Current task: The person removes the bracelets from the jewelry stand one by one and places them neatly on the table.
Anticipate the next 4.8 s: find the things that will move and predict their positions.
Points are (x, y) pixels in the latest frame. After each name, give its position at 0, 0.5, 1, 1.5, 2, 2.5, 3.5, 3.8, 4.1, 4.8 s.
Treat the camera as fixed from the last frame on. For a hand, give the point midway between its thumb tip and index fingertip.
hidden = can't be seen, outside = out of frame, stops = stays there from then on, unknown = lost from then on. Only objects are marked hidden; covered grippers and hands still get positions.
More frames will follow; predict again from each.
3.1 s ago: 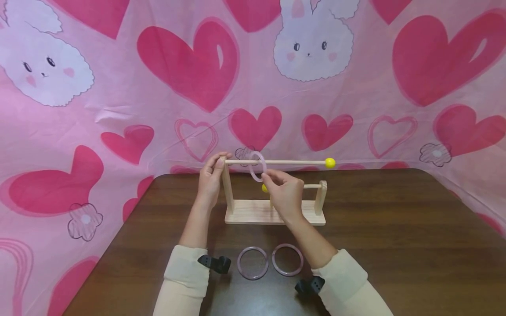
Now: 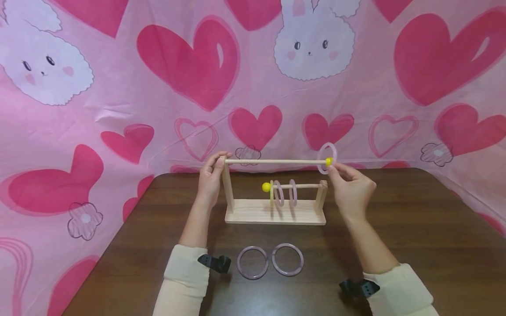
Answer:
pale lilac bangle: (327, 159) (338, 160) (353, 157) (358, 157) (342, 165) (334, 177) (327, 203) (325, 216) (324, 232) (327, 254)
right hand: (334, 164) (346, 165) (365, 163) (370, 163) (358, 171) (350, 181) (341, 203) (340, 215) (339, 228) (340, 245)

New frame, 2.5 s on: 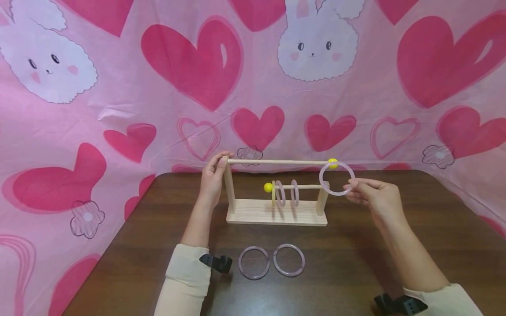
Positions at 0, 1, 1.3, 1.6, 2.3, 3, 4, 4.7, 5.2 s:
pale lilac bangle: (337, 178) (329, 203) (327, 217) (325, 232) (328, 255) (327, 256) (322, 261) stops
right hand: (352, 182) (343, 204) (342, 216) (341, 229) (342, 246) (340, 250) (321, 235) (290, 221) (277, 209)

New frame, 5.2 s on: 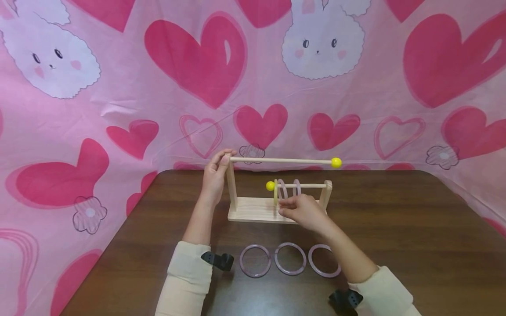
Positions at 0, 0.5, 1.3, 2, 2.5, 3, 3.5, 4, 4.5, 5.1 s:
yellow bangle: (276, 192) (275, 192) (274, 191) (272, 188) (264, 194) (265, 192) (272, 188) (286, 185) (307, 178) (320, 181)
right hand: (279, 208) (274, 202) (276, 198) (277, 196) (275, 199) (276, 198) (285, 193) (299, 189) (318, 185) (332, 187)

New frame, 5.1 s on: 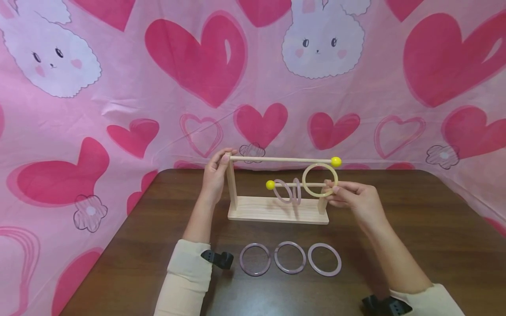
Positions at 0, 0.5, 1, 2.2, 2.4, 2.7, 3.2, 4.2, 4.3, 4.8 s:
yellow bangle: (320, 180) (329, 183) (338, 187) (349, 199) (351, 201) (353, 207) (357, 221) (364, 248) (364, 250) (363, 255)
right hand: (332, 186) (342, 189) (351, 194) (363, 204) (366, 208) (369, 212) (372, 224) (382, 250) (381, 251) (380, 255)

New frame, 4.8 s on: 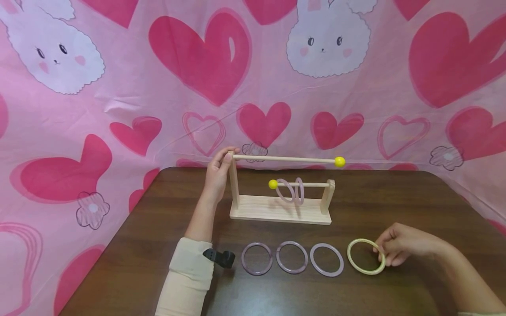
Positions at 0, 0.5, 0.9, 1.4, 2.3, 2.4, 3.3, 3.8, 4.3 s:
right hand: (383, 256) (383, 259) (383, 257) (385, 255) (365, 226) (362, 220) (329, 197) (304, 196) (297, 196)

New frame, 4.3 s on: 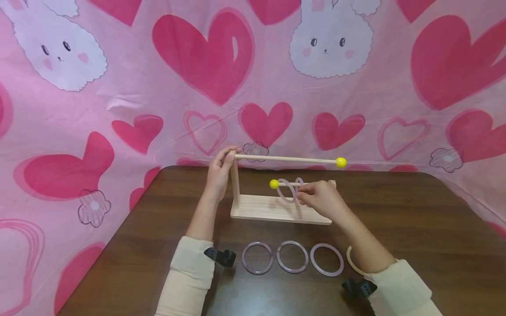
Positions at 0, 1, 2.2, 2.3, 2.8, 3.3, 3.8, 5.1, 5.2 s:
translucent pink bangle: (286, 190) (286, 190) (282, 187) (282, 186) (279, 185) (275, 185) (270, 188) (309, 185) (315, 183)
right hand: (298, 195) (292, 197) (289, 193) (288, 193) (286, 192) (283, 191) (278, 196) (320, 193) (326, 193)

